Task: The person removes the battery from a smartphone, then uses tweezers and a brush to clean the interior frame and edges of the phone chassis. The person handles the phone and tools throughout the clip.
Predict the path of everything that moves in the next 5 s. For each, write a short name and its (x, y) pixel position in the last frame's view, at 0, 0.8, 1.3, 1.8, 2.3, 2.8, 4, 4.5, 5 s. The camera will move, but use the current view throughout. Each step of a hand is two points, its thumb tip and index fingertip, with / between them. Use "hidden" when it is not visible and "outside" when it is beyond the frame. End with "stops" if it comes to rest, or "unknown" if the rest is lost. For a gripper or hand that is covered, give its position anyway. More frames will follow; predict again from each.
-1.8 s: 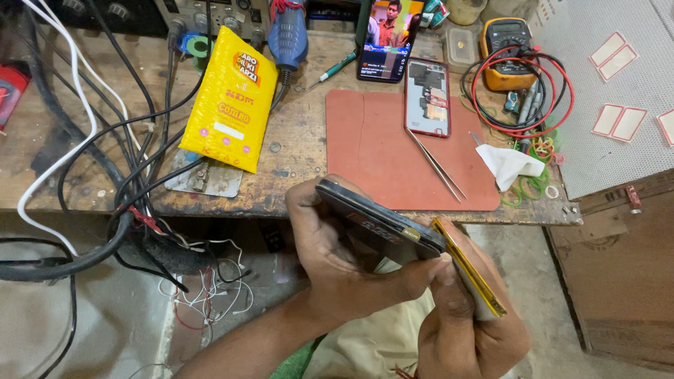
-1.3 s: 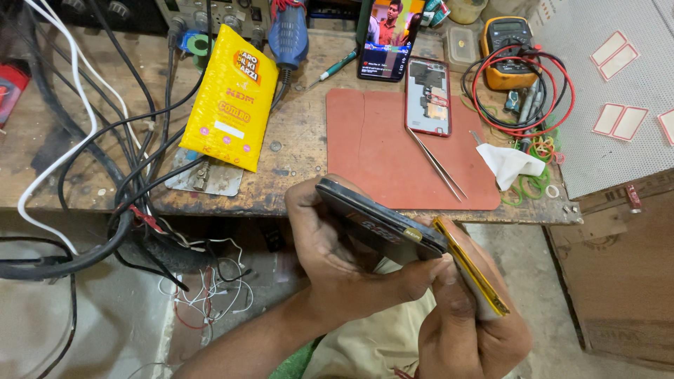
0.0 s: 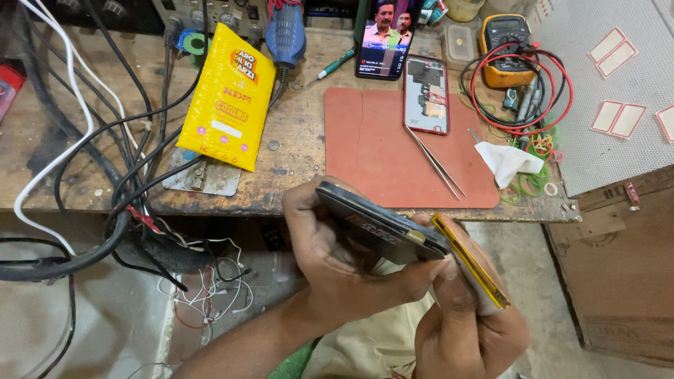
black smartphone chassis: (381, 216) (343, 226) (325, 199) (334, 190) (349, 192) (367, 201) (383, 205) (389, 208) (376, 201)
white and yellow phone battery: (472, 263) (496, 245) (421, 176) (392, 173) stops
teal-backed phone display panel: (376, 232) hidden hidden hidden hidden hidden hidden hidden (345, 156)
left hand: (438, 269)/(354, 198) (394, 256)/(316, 193) (260, 166)/(339, 134) (273, 153)/(380, 137) (296, 166)/(390, 139) (332, 195)/(396, 144) (355, 197)/(416, 176) (371, 198)/(421, 175) (346, 175)/(407, 150)
right hand: (450, 266)/(451, 229) (527, 229)/(502, 197) (416, 171)/(435, 138) (398, 181)/(406, 133) (429, 172)/(433, 159) (404, 195)/(413, 191) (393, 204)/(507, 152) (398, 205)/(490, 142) (452, 208)/(520, 158)

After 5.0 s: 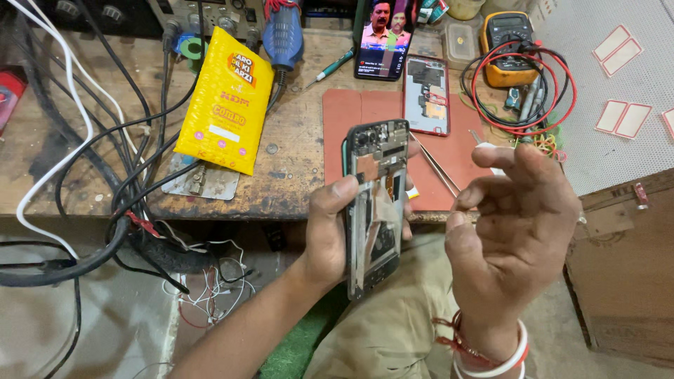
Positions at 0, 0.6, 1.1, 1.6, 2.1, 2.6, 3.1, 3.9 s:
black smartphone chassis: (375, 207) (339, 190) (351, 160) (378, 151) (387, 151) stops
teal-backed phone display panel: (344, 158) (366, 273) (319, 184) (307, 175) (358, 210) (398, 233) (413, 208) (454, 203)
yellow and black padded pouch: (225, 101) (225, 101) (225, 101) (225, 101) (225, 101) (235, 100) (262, 93) (289, 184)
left hand: (345, 179)/(408, 150) (287, 152)/(358, 140) (261, 146)/(344, 140) (219, 138)/(297, 106) (297, 137)/(393, 130) (237, 130)/(168, 78) (268, 149)/(271, 114) (336, 209)/(305, 98)
right hand: (453, 211)/(524, 160) (331, 279)/(421, 201) (355, 244)/(437, 186) (373, 191)/(435, 149) (385, 232)/(371, 206) (390, 269)/(403, 219) (414, 234)/(423, 194) (455, 220)/(466, 187)

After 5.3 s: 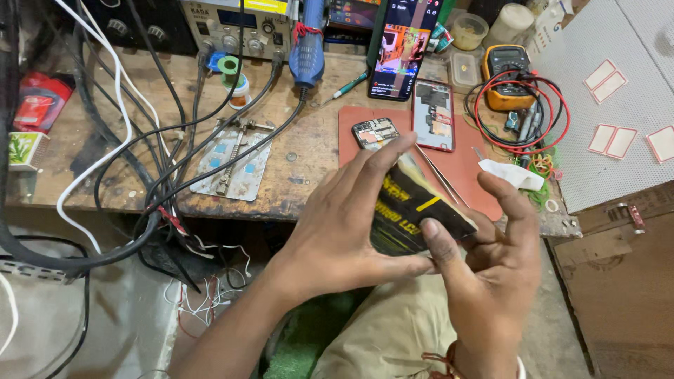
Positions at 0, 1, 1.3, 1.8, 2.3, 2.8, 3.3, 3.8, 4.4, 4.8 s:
black smartphone chassis: (377, 136) (377, 136) (377, 136) (377, 136) (377, 136) (377, 136) (377, 136) (408, 145) (394, 159) (416, 173)
yellow and black padded pouch: (416, 214) (318, 37) (307, 8) outside outside (269, 4) (275, 4) (317, 2) stops
left hand: (426, 262)/(408, 143) (277, 77)/(265, 56) (293, 40)/(270, 28) (264, 6)/outside (260, 8)/(240, 6) (264, 19)/(241, 13) (280, 9)/(261, 23) (334, 120)/(326, 114) (383, 151)/(353, 118) (402, 174)/(370, 122)
right hand: (426, 230)/(482, 180) (547, 242)/(584, 229) (532, 239)/(560, 227) (524, 236)/(545, 223) (514, 235)/(531, 222) (512, 237)/(525, 225) (450, 224)/(465, 213) (387, 195)/(425, 163) (382, 233)/(437, 194) (415, 227)/(417, 206)

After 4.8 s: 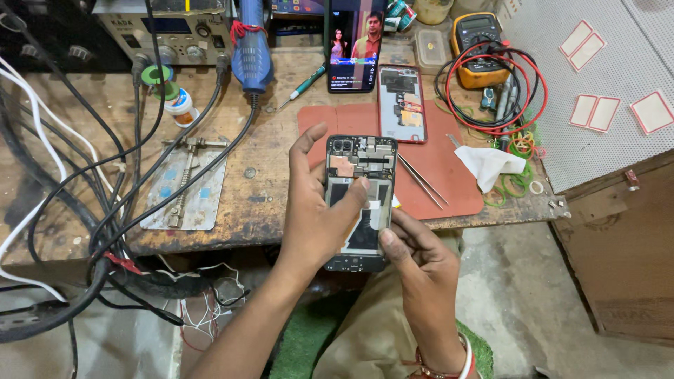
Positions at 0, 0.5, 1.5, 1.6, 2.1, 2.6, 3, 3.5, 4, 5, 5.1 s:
black smartphone chassis: (359, 204) (368, 195) (302, 233) (302, 229) (306, 201) (306, 206) (327, 224) (319, 245) (317, 241) (337, 256) (341, 256)
white and yellow phone battery: (396, 202) (396, 202) (396, 202) (396, 202) (396, 202) (393, 183) (407, 177) (417, 184) stops
metal tweezers: (421, 181) (421, 181) (421, 174) (441, 172) (436, 183) (416, 176) (416, 199) (384, 173) (381, 178) (405, 191) (404, 187)
left hand: (364, 184)/(323, 127) (400, 210)/(360, 155) (262, 207)/(328, 192) (263, 210)/(322, 192) (265, 199)/(320, 177) (269, 207)/(322, 186) (294, 218)/(350, 210) (294, 237)/(344, 226) (296, 235)/(347, 226) (295, 247)/(346, 235) (299, 247)/(351, 236)
right hand: (388, 236)/(390, 211) (378, 257)/(388, 223) (431, 188)/(434, 185) (447, 188)/(449, 189) (434, 201)/(430, 189) (388, 209)/(408, 183) (415, 213)/(429, 189) (377, 183)/(375, 178) (365, 187)/(381, 181) (371, 195)/(386, 190) (372, 195)/(385, 189)

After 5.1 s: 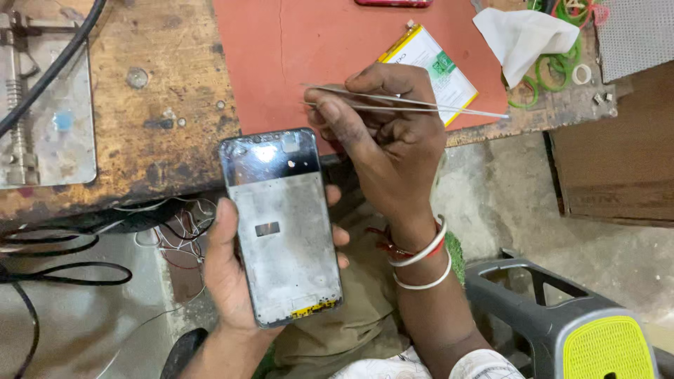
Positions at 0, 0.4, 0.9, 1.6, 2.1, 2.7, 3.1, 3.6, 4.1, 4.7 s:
black smartphone chassis: (281, 227) (282, 226) (280, 230) (282, 232) (282, 232) (282, 233) (279, 231) (305, 229) (305, 225) (307, 223)
metal tweezers: (404, 103) (377, 131) (347, 145) (339, 147) (342, 147) (322, 143) (343, 150) (357, 157) (389, 103) (373, 127)
left hand: (213, 203)/(302, 173) (222, 198)/(309, 187) (221, 203)/(303, 197) (222, 201)/(302, 196) (222, 201)/(305, 197) (228, 201)/(305, 198) (220, 196)/(301, 187) (252, 190)/(333, 193) (251, 190)/(337, 192) (256, 190)/(336, 191)
right hand: (337, 106)/(362, 94) (305, 132)/(327, 117) (286, 149)/(304, 135) (272, 149)/(285, 140) (277, 141)/(299, 137) (262, 144)/(278, 137) (288, 144)/(297, 127) (304, 135)/(312, 120) (328, 115)/(363, 91) (312, 125)/(343, 120)

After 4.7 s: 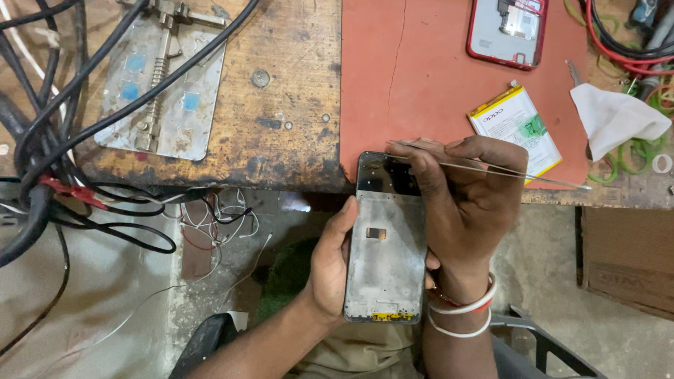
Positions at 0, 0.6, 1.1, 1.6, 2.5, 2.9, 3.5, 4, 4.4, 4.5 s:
metal tweezers: (487, 167) (487, 167) (465, 167) (484, 170) (463, 154) (466, 154) (459, 162) (463, 159) stops
right hand: (424, 153)/(457, 156) (421, 153)/(451, 151) (411, 164)/(412, 153) (412, 163)/(421, 148) (385, 152)/(400, 136) (389, 154)/(410, 142) (385, 166)/(402, 155) (386, 160)/(406, 151) stops

